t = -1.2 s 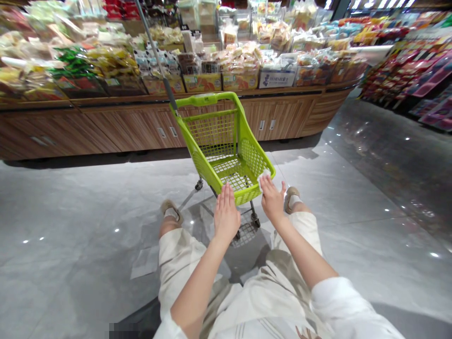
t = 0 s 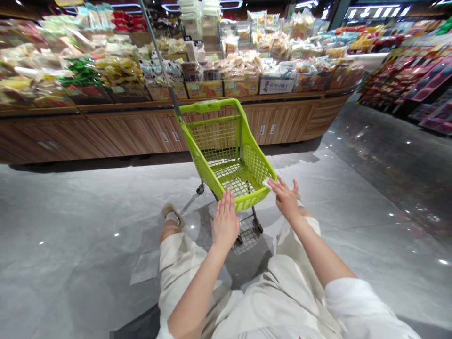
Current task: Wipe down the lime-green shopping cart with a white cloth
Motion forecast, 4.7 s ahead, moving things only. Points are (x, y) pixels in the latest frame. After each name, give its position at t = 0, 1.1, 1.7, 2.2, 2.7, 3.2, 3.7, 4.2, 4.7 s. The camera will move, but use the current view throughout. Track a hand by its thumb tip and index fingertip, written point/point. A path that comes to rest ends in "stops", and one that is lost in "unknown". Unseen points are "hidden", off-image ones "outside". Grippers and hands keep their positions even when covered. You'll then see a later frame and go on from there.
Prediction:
small white cloth: (267, 183) (241, 192) (261, 185) (272, 181) (240, 192) (259, 187) (241, 195) (251, 193) (242, 199)
right hand: (279, 195)/(265, 181) (246, 213)/(235, 195) (263, 203)/(254, 185) (282, 195)/(270, 181) (249, 213)/(234, 197) (263, 205)/(253, 187) (248, 212)/(237, 198) (265, 202)/(248, 193) (251, 212)/(239, 195)

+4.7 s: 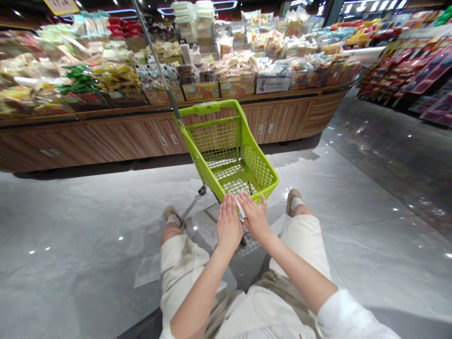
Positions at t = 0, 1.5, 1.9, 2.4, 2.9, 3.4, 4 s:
small white cloth: (240, 201) (239, 202) (274, 182) (244, 197) (238, 200) (267, 185) (273, 180)
right hand: (249, 213)/(237, 196) (246, 216)/(235, 198) (285, 198)/(273, 180) (262, 210)/(244, 197) (248, 217)/(236, 197) (274, 204)/(264, 182) (281, 198)/(273, 178)

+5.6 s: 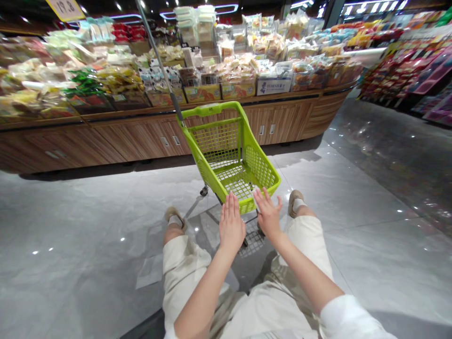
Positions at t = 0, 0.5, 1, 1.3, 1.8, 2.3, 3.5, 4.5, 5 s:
small white cloth: (256, 192) (275, 181) (245, 197) (274, 180) (262, 191) (238, 199) (254, 189) (243, 197) (238, 196)
right hand: (262, 212)/(252, 192) (287, 197)/(275, 179) (260, 214)/(243, 200) (283, 197)/(274, 179) (276, 205)/(261, 189) (249, 217)/(233, 201) (262, 208)/(249, 191) (259, 211)/(241, 198) (245, 216)/(234, 198)

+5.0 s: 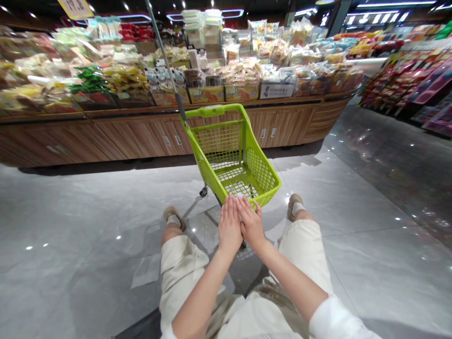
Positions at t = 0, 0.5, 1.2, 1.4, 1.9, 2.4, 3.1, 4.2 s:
small white cloth: (239, 198) (272, 184) (270, 186) (241, 198) (270, 187) (272, 186) (276, 184) (241, 199)
right hand: (247, 217)/(236, 199) (278, 203)/(270, 185) (275, 204)/(267, 185) (247, 219)/(236, 201) (275, 205)/(267, 185) (283, 201)/(270, 185) (288, 198)/(276, 184) (247, 219)/(237, 201)

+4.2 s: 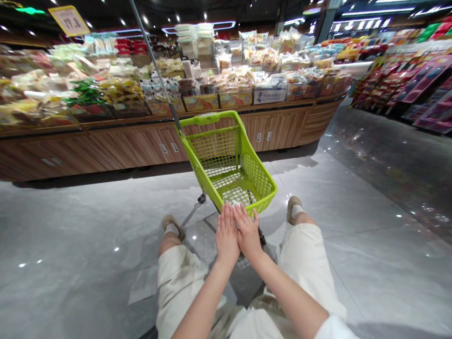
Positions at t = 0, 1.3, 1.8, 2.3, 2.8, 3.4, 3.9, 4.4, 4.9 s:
lime-green shopping cart: (226, 170) (226, 173) (226, 173) (226, 172) (230, 173) (228, 174) (233, 171) (238, 170) (241, 169)
small white cloth: (237, 206) (255, 198) (271, 192) (236, 210) (271, 196) (219, 219) (247, 174) (235, 185) (239, 185)
left hand: (234, 226)/(233, 205) (235, 229)/(232, 206) (232, 229)/(231, 207) (230, 231)/(229, 208) (231, 233)/(230, 208) (190, 208)/(183, 197) (213, 221)/(208, 203) (218, 227)/(212, 205) (226, 227)/(218, 206)
right hand: (243, 226)/(232, 208) (262, 215)/(251, 198) (284, 203)/(270, 192) (248, 224)/(233, 213) (285, 210)/(271, 198) (230, 233)/(216, 222) (257, 185)/(242, 175) (249, 197)/(233, 188) (254, 198)/(237, 188)

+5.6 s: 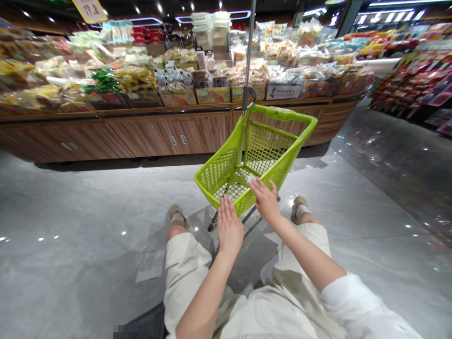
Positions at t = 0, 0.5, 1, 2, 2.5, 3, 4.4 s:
small white cloth: (251, 180) (246, 186) (238, 193) (238, 197) (240, 194) (249, 185) (235, 199)
right hand: (260, 199)/(247, 182) (258, 203)/(243, 189) (251, 208)/(236, 194) (250, 207)/(235, 198) (250, 209)/(236, 195) (264, 198)/(248, 185) (241, 216)/(229, 203)

